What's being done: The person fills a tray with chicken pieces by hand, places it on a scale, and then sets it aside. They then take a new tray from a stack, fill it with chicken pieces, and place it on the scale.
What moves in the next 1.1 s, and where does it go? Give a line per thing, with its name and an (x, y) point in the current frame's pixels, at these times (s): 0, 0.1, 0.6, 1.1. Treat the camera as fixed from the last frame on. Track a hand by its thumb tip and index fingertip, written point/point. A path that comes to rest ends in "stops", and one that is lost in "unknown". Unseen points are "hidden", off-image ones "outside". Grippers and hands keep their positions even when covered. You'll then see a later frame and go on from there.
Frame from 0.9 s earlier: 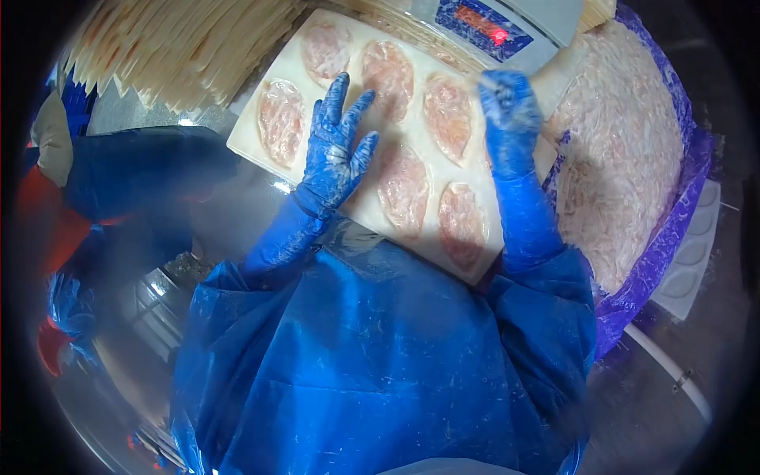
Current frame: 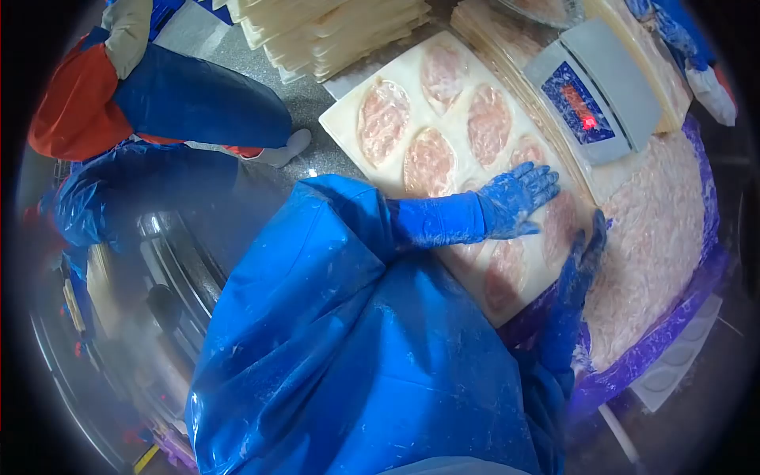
white mold tray with chicken pieces: (465, 176) (464, 174) (430, 157) (414, 135)
left hand: (545, 226)/(565, 184) (536, 221)/(556, 174) (411, 124)/(397, 78) (274, 120)/(277, 92)
right hand: (580, 229)/(599, 213) (566, 204)/(585, 184) (462, 106)/(476, 77) (399, 94)/(413, 69)

